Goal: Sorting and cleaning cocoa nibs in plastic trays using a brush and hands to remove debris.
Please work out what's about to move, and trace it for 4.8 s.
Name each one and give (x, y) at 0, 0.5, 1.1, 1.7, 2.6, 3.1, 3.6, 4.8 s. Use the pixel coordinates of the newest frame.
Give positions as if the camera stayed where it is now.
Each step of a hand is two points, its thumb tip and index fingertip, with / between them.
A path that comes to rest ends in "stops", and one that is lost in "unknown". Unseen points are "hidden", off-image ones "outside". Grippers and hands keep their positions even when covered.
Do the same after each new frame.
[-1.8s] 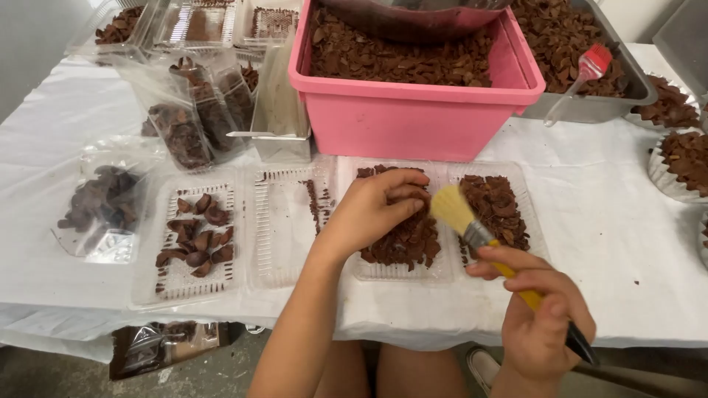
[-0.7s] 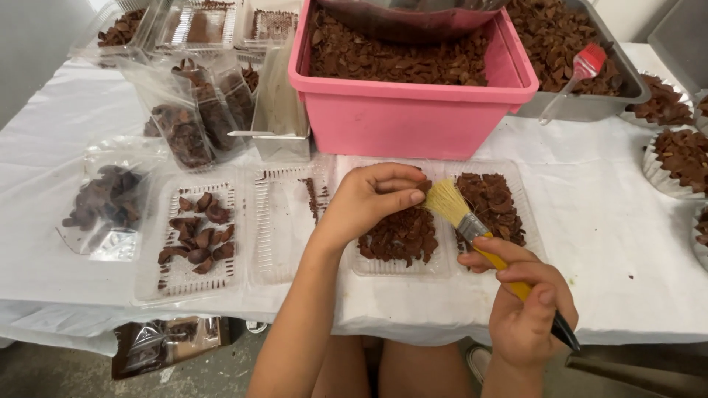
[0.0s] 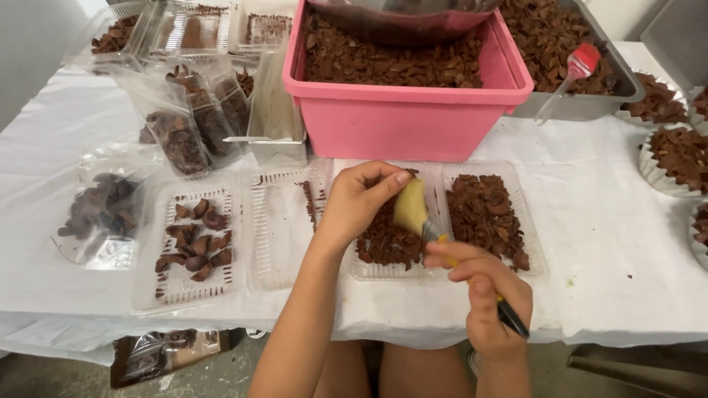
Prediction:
yellow-handled brush: (449, 249) (469, 250) (456, 250) (485, 249) (488, 240) (479, 234) (459, 255) (467, 257)
left hand: (407, 176)/(411, 180) (406, 178)/(409, 166) (405, 182)/(414, 168) (400, 173)/(414, 166) (409, 185)/(419, 170) (403, 176)/(418, 158) stops
right hand: (481, 280)/(449, 280) (508, 272)/(473, 269) (497, 273)/(458, 274) (537, 280)/(490, 266) (542, 290)/(494, 268) (533, 280)/(485, 260) (510, 277)/(462, 274) (518, 275)/(470, 262)

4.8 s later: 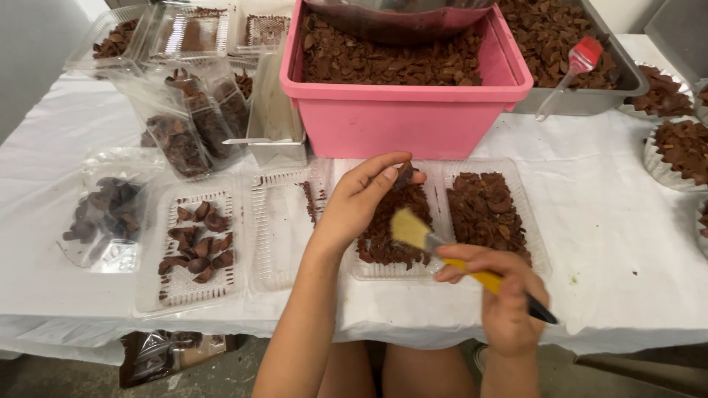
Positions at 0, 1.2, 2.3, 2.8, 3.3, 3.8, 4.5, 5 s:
yellow-handled brush: (462, 261) (598, 260) (597, 261) (596, 262) (596, 262) (599, 263) (596, 263) (593, 263)
brown cocoa piece: (405, 175) (215, 216) hidden hidden hidden hidden hidden hidden
brown cocoa piece: hidden hidden hidden hidden hidden (446, 193) (424, 164) (420, 162)
left hand: (397, 171)/(412, 157) (174, 234)/(158, 217) (388, 245)/(374, 236) (374, 240)/(380, 245) (411, 229)/(391, 222) (439, 202)/(435, 193) (415, 170)/(427, 158) (411, 164)/(424, 166)
right hand: (513, 279)/(465, 265) (677, 279)/(636, 279) (686, 286)/(635, 278) stops

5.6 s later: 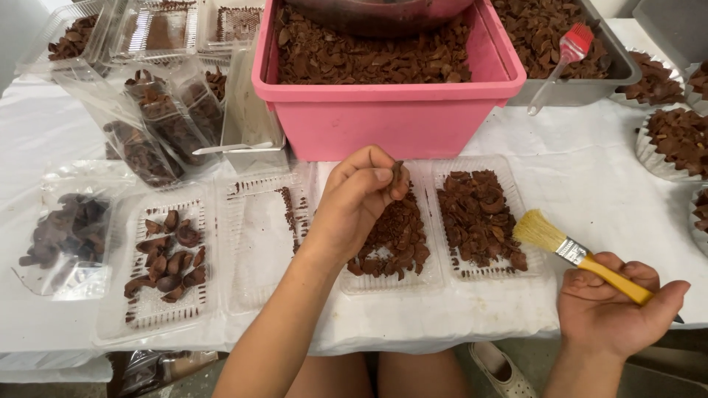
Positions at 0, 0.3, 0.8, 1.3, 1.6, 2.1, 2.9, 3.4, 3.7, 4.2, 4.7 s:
brown cocoa piece: (396, 172) (392, 172) (399, 163) (385, 154) (381, 146) (380, 145) (378, 145) (380, 146) (384, 145) (383, 151) (398, 157)
left hand: (389, 177)/(386, 183) (393, 180)/(377, 174) (395, 169)/(394, 150) (378, 157)/(382, 132) (376, 160)/(377, 131) (384, 161)/(376, 129) (380, 163)/(376, 127) (377, 164)/(381, 129) (376, 162)/(386, 134) (386, 167)/(384, 135) (401, 175)/(397, 148)

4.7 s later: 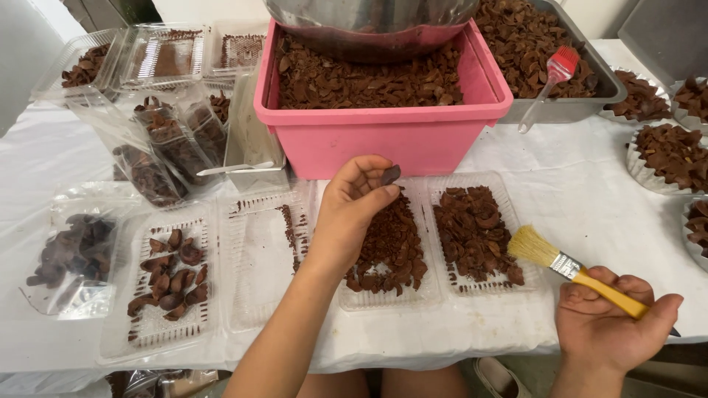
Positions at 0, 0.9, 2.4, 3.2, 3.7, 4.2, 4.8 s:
yellow-handled brush: (584, 277) (474, 252) (464, 242) (446, 254) (474, 272) (619, 287) (590, 286)
brown cocoa piece: (391, 175) (376, 200) (391, 180) (390, 173) (383, 171) (184, 263) (132, 280)
left hand: (395, 192)/(390, 166) (393, 208)/(398, 171) (388, 186)/(396, 166) (388, 188)/(393, 165) (384, 185)/(384, 159) (193, 271)/(173, 256) (137, 291)/(132, 278)
right hand: (676, 299)/(625, 289) (554, 289)/(496, 272) (527, 290)/(481, 268) (501, 295)/(453, 280) (524, 308)/(480, 291) (702, 319)/(660, 314) (669, 311)/(624, 301)

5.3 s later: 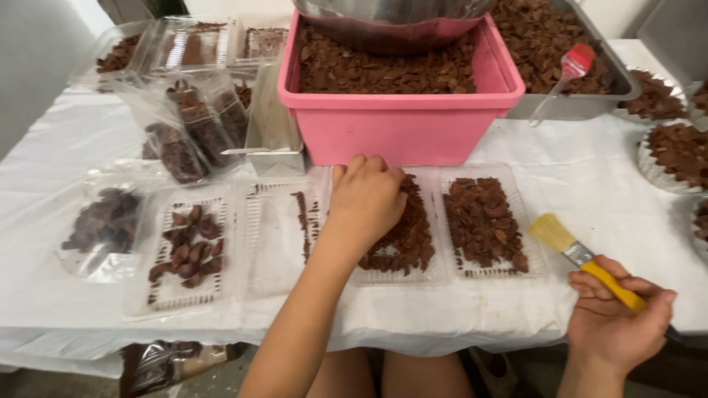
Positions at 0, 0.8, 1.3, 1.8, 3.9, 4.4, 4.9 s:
yellow-handled brush: (594, 269) (598, 275) (596, 274) (536, 249) hidden (536, 255) (477, 256)
brown cocoa piece: hidden hidden hidden (432, 191) (411, 171) (423, 175) (415, 172)
left hand: (393, 192)/(389, 187) (391, 201)/(393, 211) (390, 203)/(390, 203) (417, 192)/(414, 199) (400, 177)/(398, 179) (409, 176)/(410, 182) (401, 173)/(404, 179)
right hand: (667, 292)/(625, 285) (670, 299)/(627, 288) (667, 298)/(625, 289) (603, 289)/(559, 267) unknown

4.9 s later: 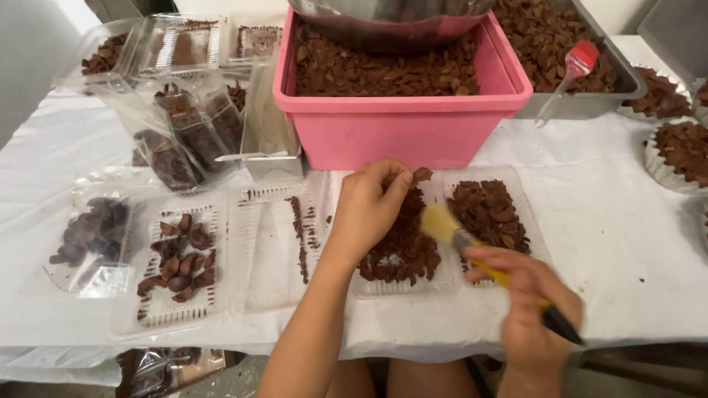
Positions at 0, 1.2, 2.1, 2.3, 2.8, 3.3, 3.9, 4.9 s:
yellow-handled brush: (490, 265) (503, 256) (601, 253) (598, 253) (597, 251) (599, 256) (614, 266) (471, 259)
brown cocoa piece: (421, 175) (421, 175) (412, 165) (408, 162) (171, 241) hidden hidden hidden
left hand: (407, 176)/(409, 183) (416, 173)/(423, 172) (405, 169)/(406, 166) (399, 168)/(400, 163) (174, 249)/(168, 231) (348, 210)/(355, 205) (415, 188)/(425, 175) (418, 193)/(421, 174)
right hand: (519, 274)/(489, 257) (527, 283)/(494, 267) (658, 281)/(615, 265) (663, 282)/(616, 268) (664, 282)/(618, 267) (662, 283)/(618, 270) (665, 308)/(620, 284) (523, 300)/(474, 291)

